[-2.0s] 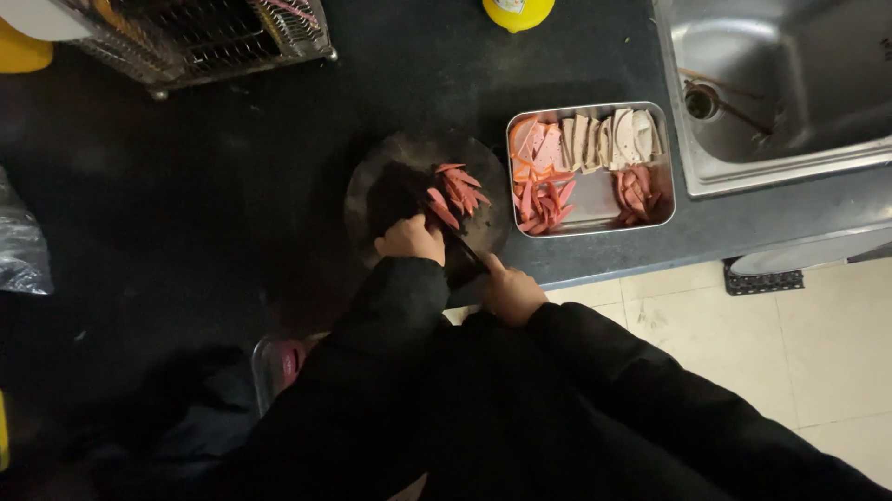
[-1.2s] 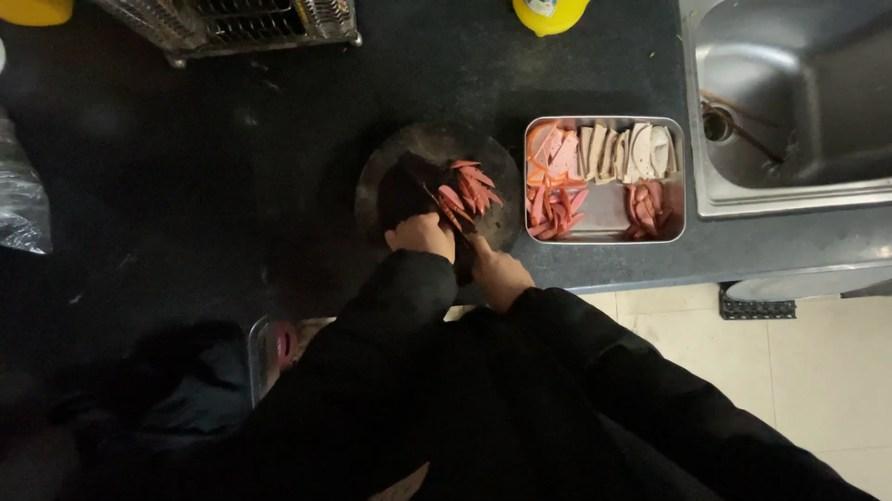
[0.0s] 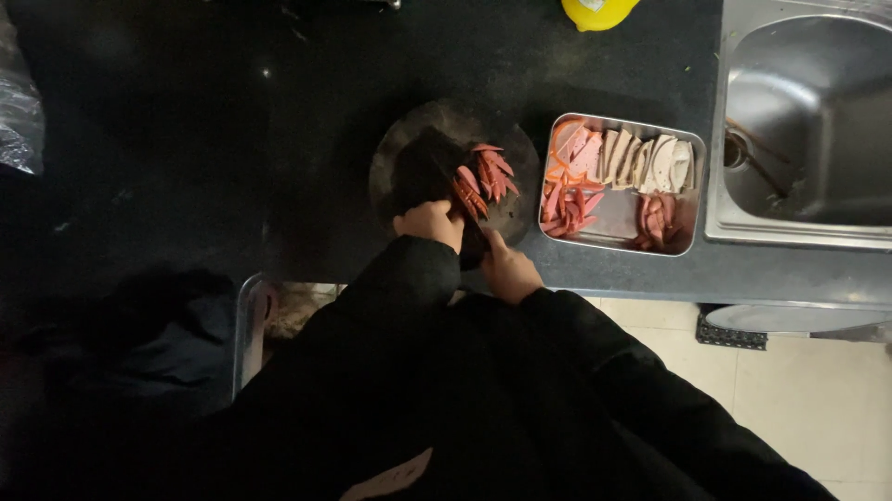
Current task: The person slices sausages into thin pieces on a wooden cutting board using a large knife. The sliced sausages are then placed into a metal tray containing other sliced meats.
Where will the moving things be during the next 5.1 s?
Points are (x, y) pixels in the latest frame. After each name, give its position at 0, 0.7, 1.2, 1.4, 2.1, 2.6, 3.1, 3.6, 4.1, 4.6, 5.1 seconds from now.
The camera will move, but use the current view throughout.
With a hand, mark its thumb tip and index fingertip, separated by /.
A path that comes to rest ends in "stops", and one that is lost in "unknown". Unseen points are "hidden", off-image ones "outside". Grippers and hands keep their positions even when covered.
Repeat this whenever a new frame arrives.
large kitchen knife: (470, 216) (489, 250) (475, 230) (486, 238) (473, 227) (500, 234) (539, 231) (532, 272) (503, 267) (583, 274) (604, 268)
sausage piece cut into thin slices: (466, 199) (468, 200) (471, 201) (470, 200) (471, 203) (472, 200) (475, 204) (477, 207) (464, 216) (560, 209) (568, 208)
left hand: (456, 214)/(453, 225) (455, 221)/(452, 233) (455, 220)/(451, 230) (456, 224)/(453, 225) (457, 225)/(454, 236) (470, 228)/(465, 226) (474, 242)/(455, 183) (475, 232)/(471, 176) (464, 227)/(475, 193) (550, 217)/(575, 187) (495, 155)/(506, 127)
right hand: (488, 260)/(485, 237) (510, 295)/(508, 272) (492, 275)/(491, 249) (506, 285)/(507, 259) (486, 269)/(487, 242) (514, 278)/(514, 251) (549, 276)/(548, 282) (548, 317)/(544, 315) (518, 299)/(519, 298) (585, 316)/(580, 316) (598, 319)/(601, 310)

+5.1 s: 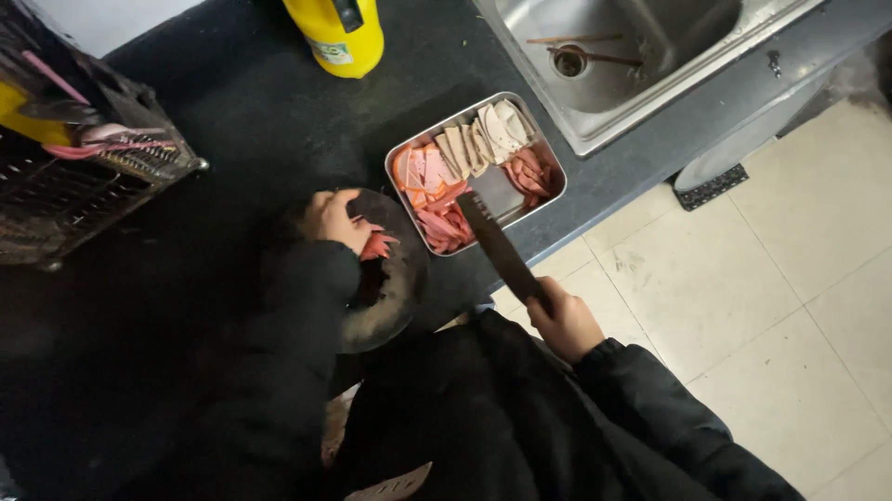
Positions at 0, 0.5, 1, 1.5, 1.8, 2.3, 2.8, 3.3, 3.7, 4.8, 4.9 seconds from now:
large kitchen knife: (505, 257) (451, 258) (429, 276) (510, 258) (538, 239) (532, 223) (533, 219) (627, 217) (639, 205) (468, 260) (442, 291)
pile of pink sausage slices: (372, 244) (374, 244) (376, 248) (467, 208) (487, 203) (479, 205) stops
left hand: (366, 224)/(359, 196) (380, 268)/(353, 220) (379, 258)/(367, 226) (464, 221)/(461, 184) (475, 224)/(472, 185) (365, 259)/(367, 244) (371, 263)/(364, 268) (394, 255)/(386, 250) (391, 265)/(386, 261) (320, 403)/(300, 388) (288, 482)/(263, 471)
right hand: (527, 303)/(527, 292) (479, 287)/(477, 287) (453, 295)/(452, 291) (528, 294)/(527, 285) (556, 289)/(555, 267) (567, 277)/(561, 263) (575, 268)/(569, 255) (648, 263)/(644, 242) (645, 238)/(642, 228) (517, 287)/(510, 282) (497, 308)/(490, 306)

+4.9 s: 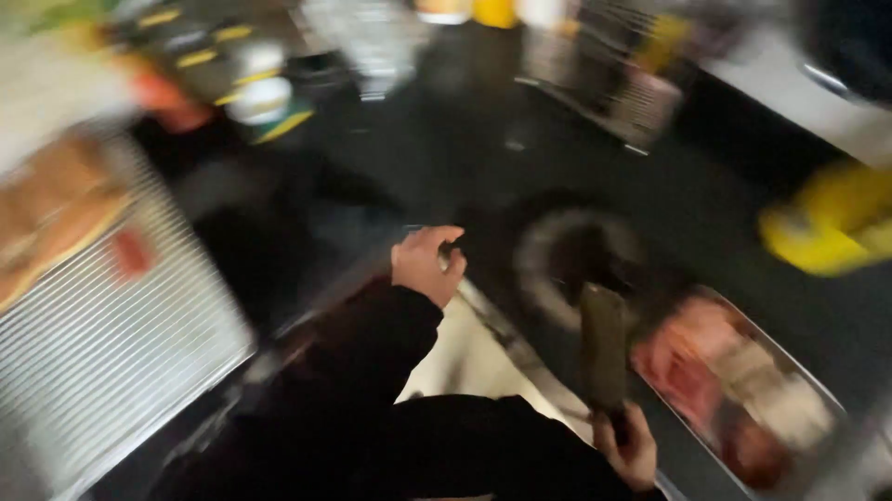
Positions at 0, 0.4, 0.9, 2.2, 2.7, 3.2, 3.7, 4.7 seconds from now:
large kitchen knife: (604, 359) (451, 337) (373, 365) (616, 344) (612, 331) (606, 338) (603, 341) (601, 312)
red sausage: hidden (95, 261) (117, 258) (586, 296) (606, 301) (610, 293) stops
left hand: (457, 255)/(463, 236) (93, 300)/(98, 289) (128, 250)/(137, 252) (592, 303)/(578, 294) (605, 300)/(600, 290) (612, 296)/(611, 270) (611, 297)/(616, 270) (602, 301)/(599, 294)
right hand: (604, 419)/(602, 411) (472, 386)/(480, 356) (379, 420)/(383, 426) (598, 403)/(617, 377) (590, 378)/(611, 357) (583, 390)/(600, 371) (577, 392)/(593, 379) (574, 363)/(591, 348)

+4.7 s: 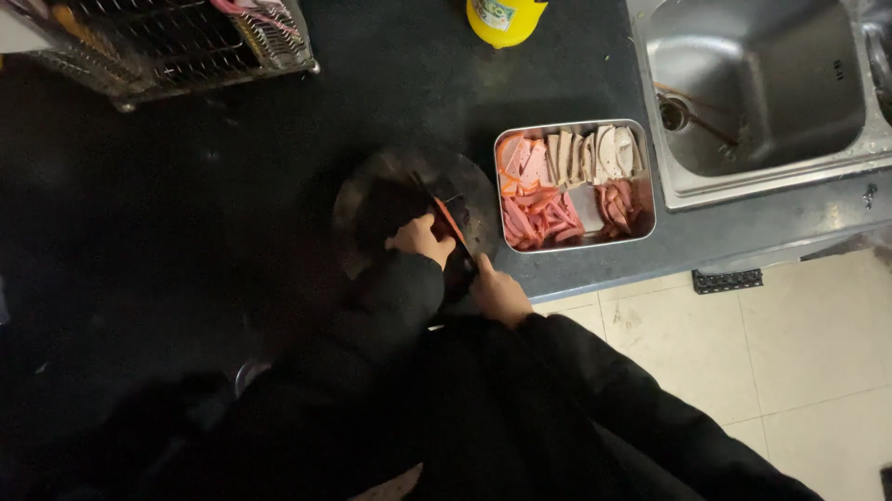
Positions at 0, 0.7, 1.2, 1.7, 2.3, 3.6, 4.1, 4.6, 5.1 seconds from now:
large kitchen knife: (452, 230) (488, 283) (493, 271) (467, 269) (458, 266) (464, 270) (455, 250) (447, 235) (456, 249)
red sausage: (440, 224) (436, 223) (415, 226) (434, 235) (435, 229) stops
left hand: (448, 236)/(439, 232) (446, 237)/(416, 209) (424, 240)/(398, 212) (444, 259)/(428, 240) (435, 241)/(431, 231) (438, 242)/(428, 234) (430, 238)/(428, 236) (436, 242)/(427, 235) (437, 243)/(428, 232)
right hand: (479, 286)/(476, 262) (525, 350)/(523, 327) (516, 324)/(519, 305) (494, 312)/(488, 276) (483, 305)/(478, 270) (485, 304)/(479, 271) (474, 295)/(471, 268) (475, 283)/(470, 259) (481, 296)/(477, 268)

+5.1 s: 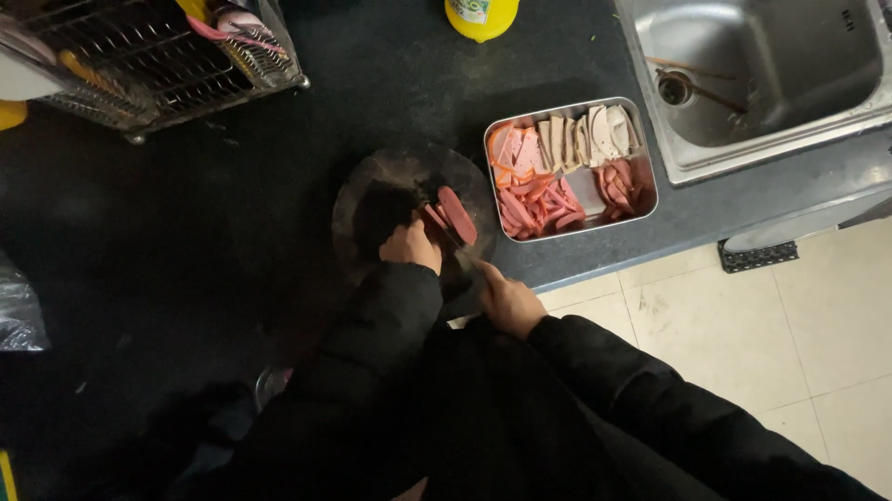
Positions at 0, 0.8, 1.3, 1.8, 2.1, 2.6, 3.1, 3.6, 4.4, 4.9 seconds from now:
large kitchen knife: (454, 248) (461, 253) (457, 258) (437, 236) (455, 250) (448, 245) (447, 245) (455, 259) (456, 255) (464, 272)
left hand: (432, 243)/(423, 233) (432, 240)/(416, 224) (432, 242)/(423, 231) (427, 240)/(422, 233) (427, 242)/(421, 238) (426, 244)/(423, 243) (425, 243)/(421, 248) (429, 249)/(423, 250) (427, 251)/(421, 249) (432, 256)/(427, 257)
right hand: (483, 292)/(478, 265) (482, 283)/(477, 256) (484, 302)/(477, 273) (460, 271)/(456, 252) (480, 291)/(476, 266) (475, 292)/(469, 273) (473, 287)/(469, 264) (485, 312)/(479, 280) (477, 295)/(475, 272) (488, 310)/(482, 286)

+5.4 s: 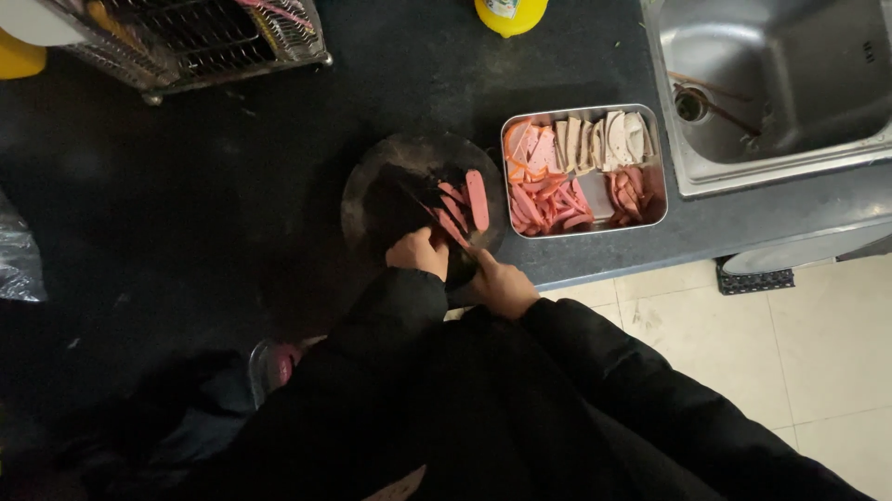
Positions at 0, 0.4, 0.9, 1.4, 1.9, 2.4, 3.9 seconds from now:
large kitchen knife: (447, 232) (468, 260) (449, 239) (472, 255) (467, 271) (464, 257) (474, 252)
red sausage: (447, 224) (448, 225) (455, 223) (500, 193) stops
lengthwise sausage half: (477, 199) (477, 199) (477, 199) (477, 199) (483, 202) (450, 147) (449, 216)
left hand: (440, 240)/(435, 246) (440, 245)/(435, 248) (438, 247)/(436, 256) (417, 186)/(413, 165) (482, 180)/(473, 169) (450, 138)/(449, 133) (449, 228)/(444, 226)
right hand: (473, 276)/(474, 256) (492, 303)/(488, 278) (472, 283)/(469, 261) (493, 292)/(487, 264) (492, 310)/(488, 283) (493, 295)/(486, 268) (497, 288)/(491, 256)

